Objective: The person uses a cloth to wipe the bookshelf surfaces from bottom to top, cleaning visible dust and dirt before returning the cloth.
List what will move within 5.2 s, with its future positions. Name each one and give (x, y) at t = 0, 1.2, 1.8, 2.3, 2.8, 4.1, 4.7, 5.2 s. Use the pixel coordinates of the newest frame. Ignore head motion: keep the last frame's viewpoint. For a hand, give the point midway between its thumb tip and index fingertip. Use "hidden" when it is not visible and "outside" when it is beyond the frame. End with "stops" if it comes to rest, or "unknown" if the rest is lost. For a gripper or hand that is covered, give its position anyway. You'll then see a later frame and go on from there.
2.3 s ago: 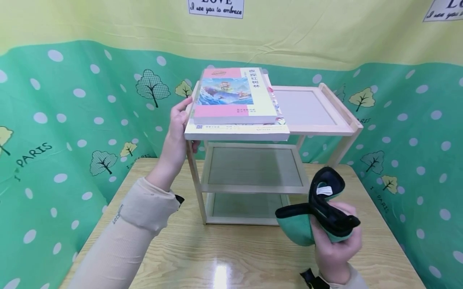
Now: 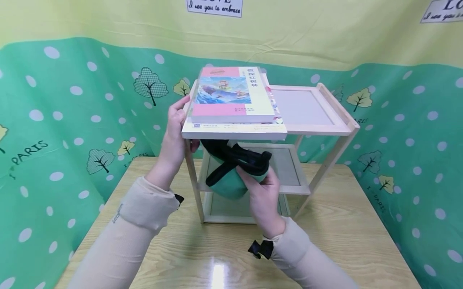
green and black cloth: (234, 169) (194, 168) (189, 166) (187, 165) (186, 169) (190, 176) stops
right hand: (240, 164) (191, 150) (188, 137) (183, 142) (181, 151) (182, 168) (187, 165) (190, 163)

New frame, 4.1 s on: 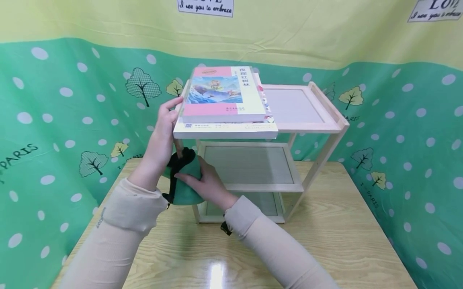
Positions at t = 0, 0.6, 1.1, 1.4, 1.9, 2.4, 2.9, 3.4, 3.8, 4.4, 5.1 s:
green and black cloth: (184, 177) (186, 177) (187, 175) (187, 175) (188, 175) (189, 173) (189, 172) (187, 170) (186, 168) (184, 167) (181, 166)
right hand: (176, 169) (180, 166) (184, 163) (185, 163) (183, 161) (183, 157) (184, 153) (183, 145) (181, 142) (179, 136) (176, 144)

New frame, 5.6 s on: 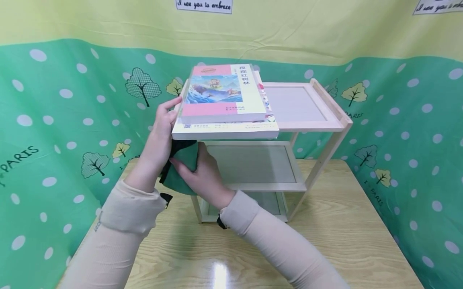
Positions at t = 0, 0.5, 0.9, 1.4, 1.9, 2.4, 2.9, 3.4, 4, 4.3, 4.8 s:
green and black cloth: (181, 167) (180, 168) (181, 171) (182, 173) (182, 177) (182, 178) (184, 179) (186, 174) (184, 168) stops
right hand: (177, 151) (177, 156) (179, 163) (178, 167) (181, 172) (184, 176) (187, 177) (188, 168) (185, 155) (184, 146) (182, 153)

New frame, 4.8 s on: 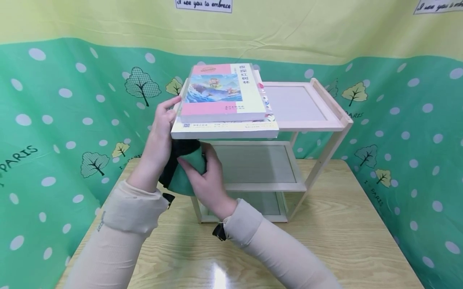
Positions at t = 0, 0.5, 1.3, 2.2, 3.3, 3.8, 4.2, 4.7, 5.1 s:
green and black cloth: (183, 167) (185, 182) (194, 192) (205, 203) (203, 203) (202, 204) (202, 206) (198, 203) (197, 203)
right hand: (182, 152) (183, 186) (184, 207) (200, 220) (198, 214) (198, 205) (190, 203) (178, 204) unknown

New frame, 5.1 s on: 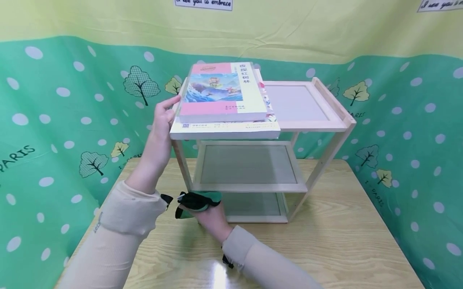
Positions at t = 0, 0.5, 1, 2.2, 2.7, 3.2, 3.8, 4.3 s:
green and black cloth: (197, 204) (196, 203) (195, 208) hidden (187, 204) (188, 206) (189, 209) (191, 213)

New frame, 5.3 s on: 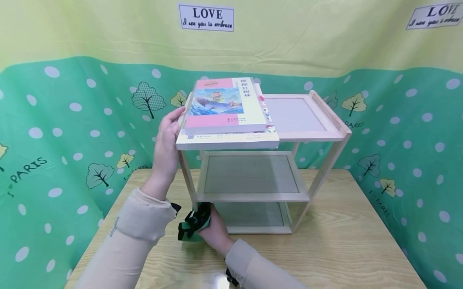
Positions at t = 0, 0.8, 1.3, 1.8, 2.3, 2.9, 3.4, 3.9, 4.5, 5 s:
green and black cloth: (195, 222) (193, 213) (196, 212) (196, 215) (195, 217) (195, 220) (195, 223) (194, 224) stops

